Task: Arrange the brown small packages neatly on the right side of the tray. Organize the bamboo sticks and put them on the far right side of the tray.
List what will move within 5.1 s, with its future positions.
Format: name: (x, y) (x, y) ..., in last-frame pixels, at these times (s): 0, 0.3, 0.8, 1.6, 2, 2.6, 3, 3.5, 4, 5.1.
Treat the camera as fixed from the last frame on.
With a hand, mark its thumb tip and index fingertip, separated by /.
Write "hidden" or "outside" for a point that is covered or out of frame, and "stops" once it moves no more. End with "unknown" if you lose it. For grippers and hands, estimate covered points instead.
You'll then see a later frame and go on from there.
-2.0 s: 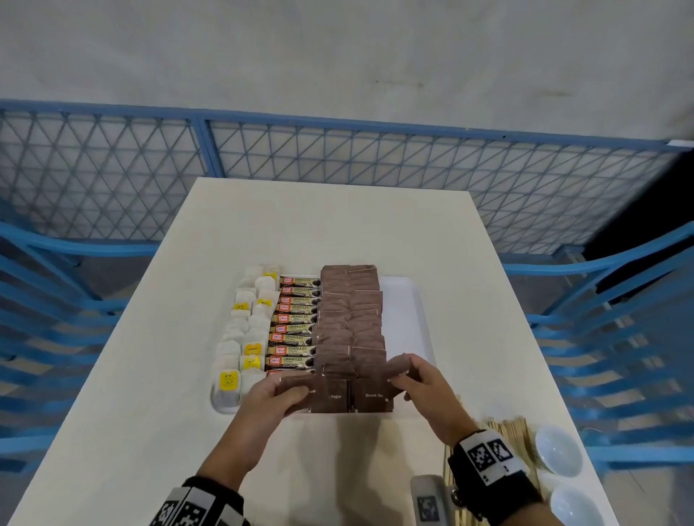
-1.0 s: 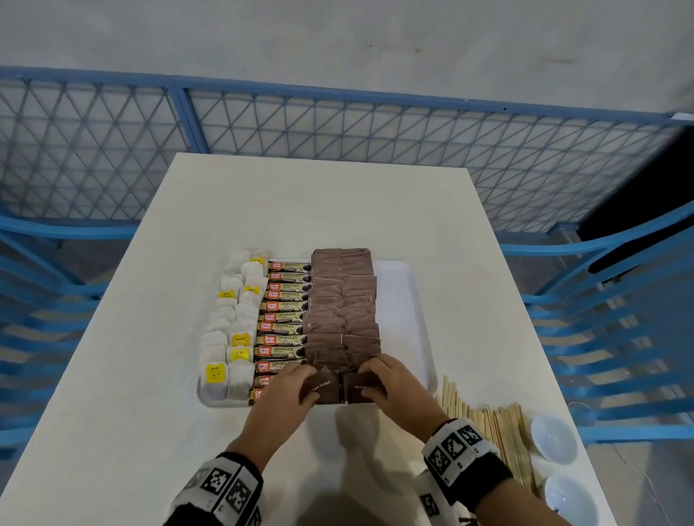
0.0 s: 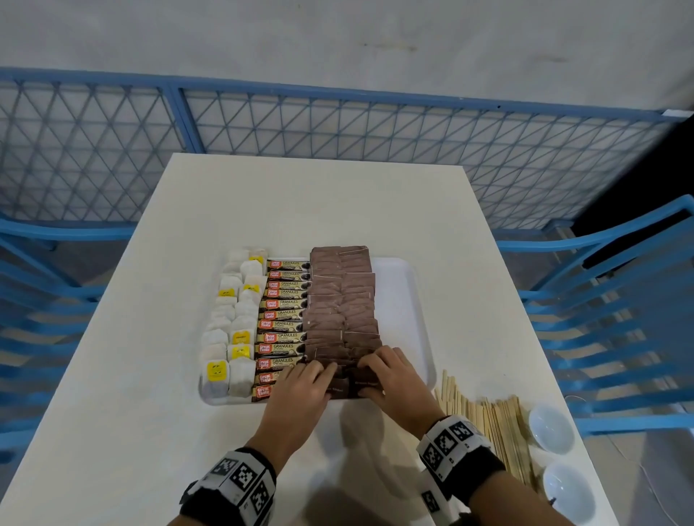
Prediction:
bunch of bamboo sticks: (493, 434) (493, 434) (485, 448) (479, 447) (477, 448) (475, 448) (475, 447) (472, 428) (452, 420) (435, 341)
left hand: (326, 422)/(331, 383) (320, 417)/(323, 366) (405, 437)/(409, 425) (463, 426)/(464, 418) (468, 426)/(459, 420) (456, 415)/(465, 414) (437, 395)/(447, 395) (478, 380)/(475, 387) (468, 439)/(469, 405) (451, 326)/(451, 326)
right hand: (360, 388)/(359, 365) (360, 394)/(362, 367) (468, 443)/(468, 437) (482, 430)/(502, 414) (483, 435)/(491, 419) (482, 424)/(484, 419) (496, 404)/(495, 405) (459, 380)/(447, 373) (442, 378)/(433, 366) (443, 364)/(398, 389)

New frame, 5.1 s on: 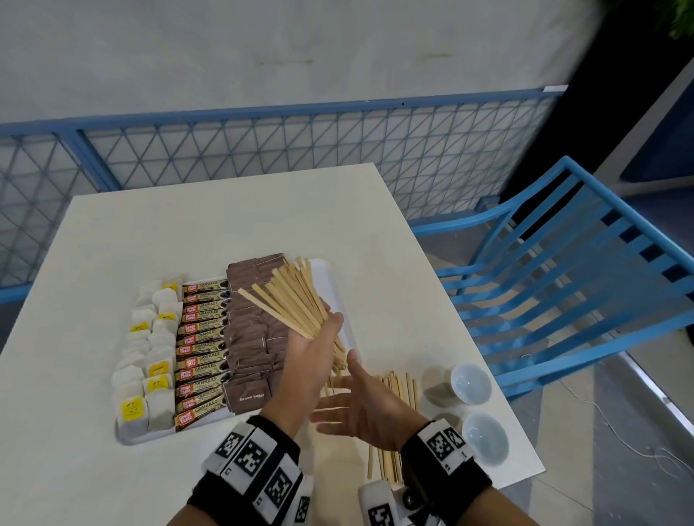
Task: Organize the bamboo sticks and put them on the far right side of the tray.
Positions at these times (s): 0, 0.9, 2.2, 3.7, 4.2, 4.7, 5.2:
bunch of bamboo sticks: (312, 325) (312, 334) (264, 375) (308, 391) (306, 374) (298, 384) (292, 385)
left hand: (339, 309)/(337, 309) (335, 331)/(335, 324) (287, 372)/(287, 360) (332, 403)/(335, 398) (312, 360)/(334, 357) unknown
right hand: (350, 348)/(319, 383) (355, 356)/(363, 359) (364, 453)/(365, 412) (309, 346)/(315, 341) (283, 354)/(302, 298) (269, 361)/(276, 363) (285, 374)/(283, 340)

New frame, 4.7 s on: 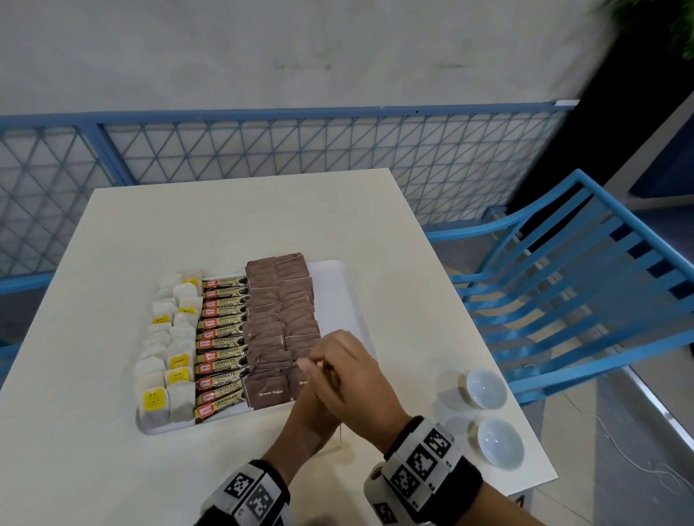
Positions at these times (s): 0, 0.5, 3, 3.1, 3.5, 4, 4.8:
bunch of bamboo sticks: (329, 380) (320, 381) hidden hidden (330, 389) (349, 353) (339, 315)
right hand: (302, 356)/(306, 359) (316, 369)/(311, 337) unknown

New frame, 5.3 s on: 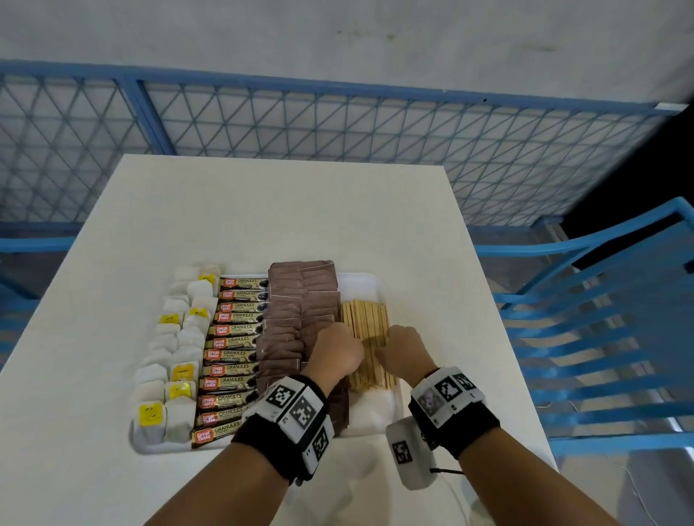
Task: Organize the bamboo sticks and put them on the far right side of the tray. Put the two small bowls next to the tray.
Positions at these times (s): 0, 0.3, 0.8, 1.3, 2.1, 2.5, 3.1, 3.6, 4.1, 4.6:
bunch of bamboo sticks: (368, 345) (309, 242) stops
white tray of packets: (271, 357) (271, 357) (278, 356) (271, 343) (233, 271) (227, 249) stops
left hand: (354, 333)/(361, 344) (265, 350)/(277, 336) (193, 466)/(140, 407) (165, 444)/(141, 382) (145, 338)/(121, 296) (143, 307)/(123, 269) (151, 322)/(146, 292) (384, 427)/(397, 408) (526, 503)/(557, 459) (540, 494)/(551, 430)
right hand: (382, 340)/(383, 351) (380, 365)/(392, 342) (362, 440)/(389, 366) (355, 417)/(376, 350) (312, 325)/(330, 274) (305, 300)/(322, 254) (321, 263)/(334, 236) (638, 291)/(629, 276) outside/(554, 508) outside/(559, 492)

